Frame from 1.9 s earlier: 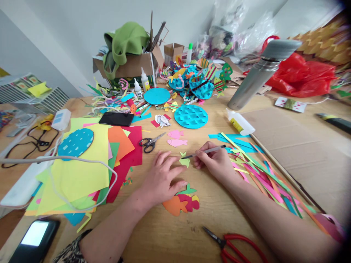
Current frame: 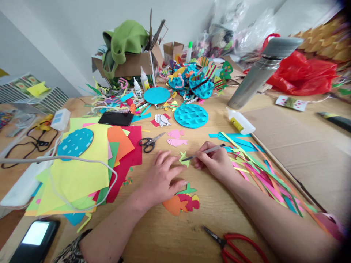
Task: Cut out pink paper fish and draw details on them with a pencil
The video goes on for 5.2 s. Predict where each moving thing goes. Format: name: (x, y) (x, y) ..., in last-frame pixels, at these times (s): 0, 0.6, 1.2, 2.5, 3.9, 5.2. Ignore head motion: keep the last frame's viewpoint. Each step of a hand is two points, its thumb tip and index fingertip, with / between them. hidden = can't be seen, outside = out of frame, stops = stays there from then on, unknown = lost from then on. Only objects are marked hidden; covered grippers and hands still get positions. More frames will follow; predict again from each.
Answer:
gray pen: (204, 153) (204, 153) (203, 154) (212, 154) (209, 152) (204, 158)
left hand: (186, 182)/(187, 168) (186, 182)/(187, 169) (186, 182)/(187, 169) (183, 175)/(184, 165) stops
right hand: (193, 153)/(200, 155) (194, 153)/(200, 155) (193, 154)/(200, 156) (204, 155)/(196, 144) (195, 151)/(202, 154) (191, 156)/(197, 159)

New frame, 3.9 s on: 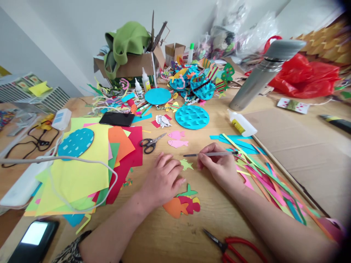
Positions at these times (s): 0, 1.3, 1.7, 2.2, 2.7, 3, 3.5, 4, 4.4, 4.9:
gray pen: (211, 154) (205, 160) (204, 159) (204, 159) (204, 158) (203, 158) (203, 157) (203, 158) (205, 156) (205, 154)
right hand: (196, 153)/(203, 156) (192, 158)/(198, 161) (192, 157)/(197, 161) (193, 156)/(198, 162) (193, 154)/(199, 161) (192, 155)/(199, 161) (193, 154)/(199, 160) (193, 155)/(199, 161) (195, 152)/(201, 158) (195, 152)/(200, 156)

